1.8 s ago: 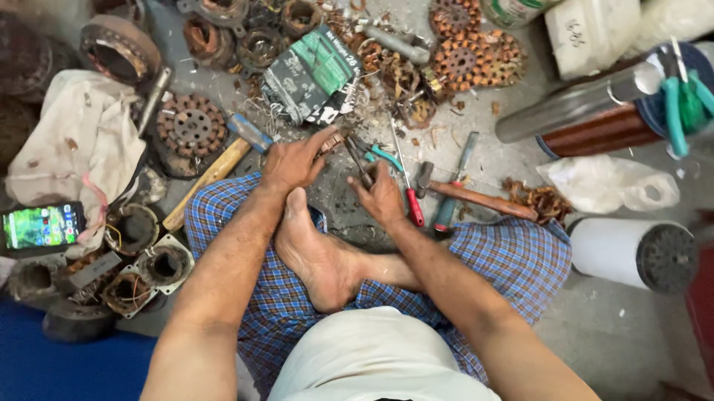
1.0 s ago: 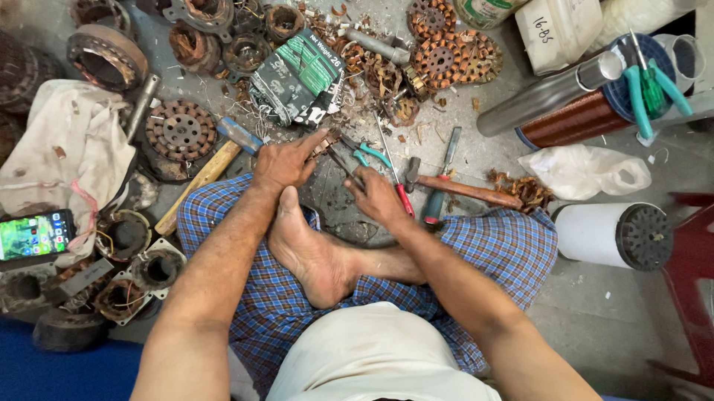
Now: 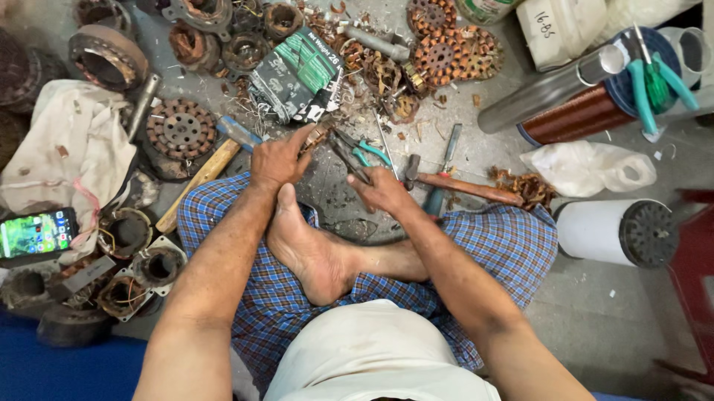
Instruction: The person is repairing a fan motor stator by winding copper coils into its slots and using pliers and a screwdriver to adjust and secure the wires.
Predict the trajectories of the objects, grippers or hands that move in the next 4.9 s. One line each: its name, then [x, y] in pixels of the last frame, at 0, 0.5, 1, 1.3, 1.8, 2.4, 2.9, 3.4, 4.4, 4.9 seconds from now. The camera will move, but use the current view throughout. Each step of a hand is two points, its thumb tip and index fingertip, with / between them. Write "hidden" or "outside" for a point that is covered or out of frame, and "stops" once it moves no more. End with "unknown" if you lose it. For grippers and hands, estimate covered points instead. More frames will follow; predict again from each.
dark rusty metal pliers: [350, 162] [344, 169] [346, 156] [347, 159] [349, 169] [334, 165] [347, 158] [338, 175] [342, 160] [360, 201]
left hand: [312, 155]/[311, 124] [316, 162]/[321, 131] [313, 158]/[318, 127] [310, 158]/[318, 124] [313, 159]/[318, 122] [310, 164]/[317, 128] [312, 162]/[318, 126] [315, 164]/[323, 127] [311, 158]/[310, 135] [308, 141]/[295, 121]
right hand: [348, 180]/[364, 195] [345, 183]/[355, 184] [337, 185]/[355, 177] [341, 176]/[360, 170] [345, 181]/[358, 191] [332, 187]/[353, 176] [342, 173]/[360, 174] [344, 184]/[358, 196] [336, 178]/[357, 171] [352, 198]/[360, 201]

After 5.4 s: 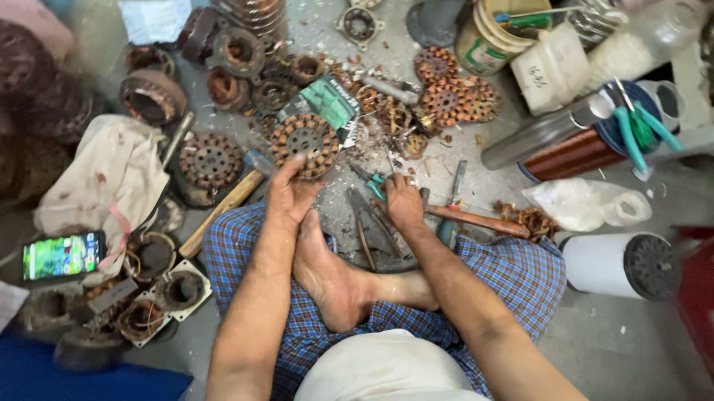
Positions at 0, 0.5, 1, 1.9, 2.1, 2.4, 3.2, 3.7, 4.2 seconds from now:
round stator with copper coils: [305, 146] [309, 135] [317, 141] [329, 143] [324, 144] [331, 148] [339, 154] stops
teal-handled needle-nose pliers: [374, 180] [383, 193] [377, 196] [360, 205] [381, 209] [392, 192] [394, 197] [377, 210] [368, 220]
left hand: [301, 157]/[300, 140] [314, 148]/[318, 138] [323, 153]/[315, 141] [320, 153]/[327, 136] [325, 151]/[321, 137] [332, 158]/[325, 140] [338, 165]/[336, 144] [328, 156]/[334, 140] [336, 162]/[335, 142]
right hand: [375, 203]/[388, 184] [374, 202]/[377, 211] [368, 202]/[377, 210] [367, 206]/[359, 223] [372, 220]/[379, 227] [381, 201]/[394, 207] [386, 204]/[399, 222] [386, 211]/[377, 230] [384, 212]/[363, 230]

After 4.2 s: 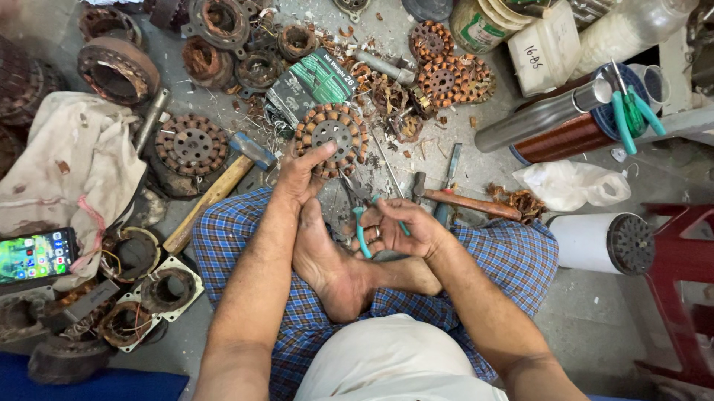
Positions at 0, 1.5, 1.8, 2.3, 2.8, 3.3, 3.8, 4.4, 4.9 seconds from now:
round stator with copper coils: [331, 139] [336, 135] [348, 142] [340, 135] [340, 136] [328, 131] [339, 139] [341, 137] [345, 137]
teal-handled needle-nose pliers: [367, 208] [387, 190] [383, 213] [363, 206] [363, 203] [386, 195] [389, 193] [367, 207] [367, 203]
left hand: [331, 147]/[326, 124] [340, 146]/[323, 116] [343, 154]/[335, 119] [339, 146]/[321, 113] [336, 147]/[321, 117] [329, 142]/[309, 119] [338, 151]/[326, 119] [337, 148]/[322, 118] [332, 142]/[326, 120]
right hand: [384, 199]/[362, 218] [379, 199]/[390, 209] [395, 202]/[383, 217] [382, 200]/[363, 219] [353, 210]/[356, 224] [379, 208]/[384, 212] [382, 201]/[386, 219] [385, 203]/[364, 217] [360, 210]/[360, 226]

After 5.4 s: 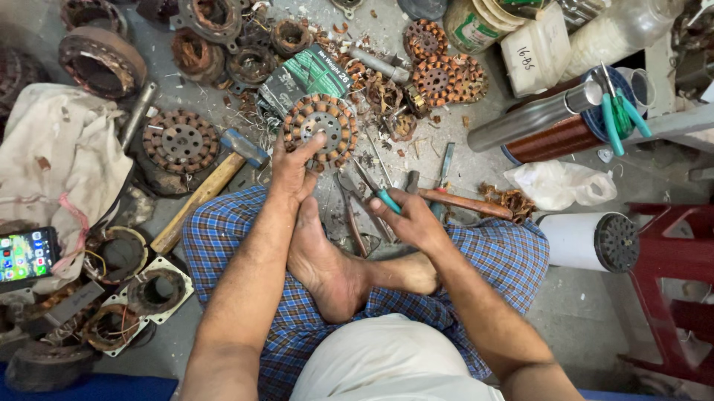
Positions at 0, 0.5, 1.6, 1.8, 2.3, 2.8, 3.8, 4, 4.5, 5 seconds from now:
round stator with copper coils: [320, 130] [328, 138] [330, 136] [332, 140] [321, 132] [329, 139] [330, 137] [331, 124] [325, 133] [325, 134]
teal-handled needle-nose pliers: [379, 193] [381, 192] [361, 204] [358, 205] [373, 203] [369, 206] [357, 204] [347, 202] [376, 190] [362, 211]
left hand: [320, 141]/[301, 116] [327, 147]/[308, 117] [326, 146]/[310, 118] [331, 147]/[301, 120] [319, 139]/[303, 119] [325, 147]/[319, 121] [327, 142]/[305, 117] stops
right hand: [373, 205]/[376, 209] [374, 202]/[384, 214] [356, 210]/[352, 227] [350, 216]/[356, 229] [367, 215]/[365, 221] [372, 203]/[369, 235] [348, 208]/[351, 227] [348, 206]/[340, 219] [369, 200]/[379, 212] [376, 215]/[361, 225]

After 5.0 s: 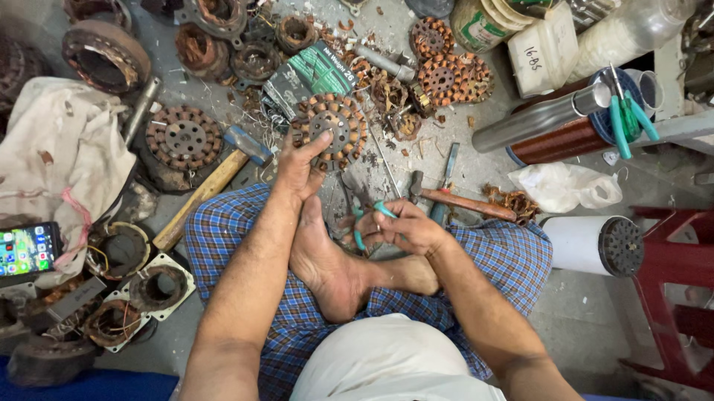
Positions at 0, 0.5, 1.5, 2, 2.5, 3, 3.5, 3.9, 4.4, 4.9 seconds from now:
round stator with copper coils: [329, 130] [334, 133] [328, 131] [325, 126] [333, 131] [314, 122] [323, 127] [325, 131] [328, 129] [326, 118]
teal-handled needle-nose pliers: [365, 208] [363, 199] [376, 189] [360, 204] [359, 199] [361, 203] [377, 190] [363, 207] [354, 201] [345, 197]
left hand: [326, 138]/[314, 113] [332, 143]/[314, 114] [328, 142]/[315, 114] [324, 133]/[313, 114] [334, 137]/[305, 111] [314, 131]/[294, 112] [326, 138]/[305, 113] [325, 138]/[315, 117] [327, 137]/[311, 117] [316, 132]/[309, 113]
right hand: [379, 213]/[363, 223] [356, 209]/[362, 227] [369, 198]/[375, 214] [373, 203]/[354, 219] [352, 208]/[358, 223] [355, 216]/[349, 218] [373, 194]/[368, 204] [377, 213]/[359, 220] [361, 200]/[361, 227] [343, 204]/[334, 216]

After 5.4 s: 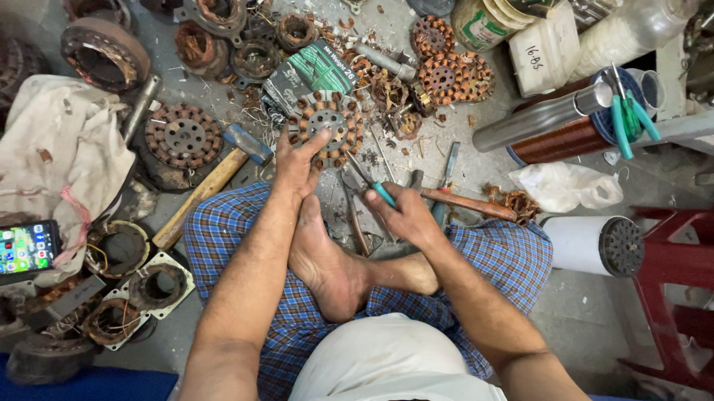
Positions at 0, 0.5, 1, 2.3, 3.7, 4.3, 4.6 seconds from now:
teal-handled needle-nose pliers: [375, 187] [359, 203] [359, 199] [359, 200] [372, 187] [362, 206] [351, 198]
right hand: [371, 196]/[378, 209] [373, 205]/[355, 217] [351, 206]/[352, 223] [371, 203]/[357, 216] [364, 197]/[376, 209] [374, 211]/[360, 226] [367, 195]/[346, 212]

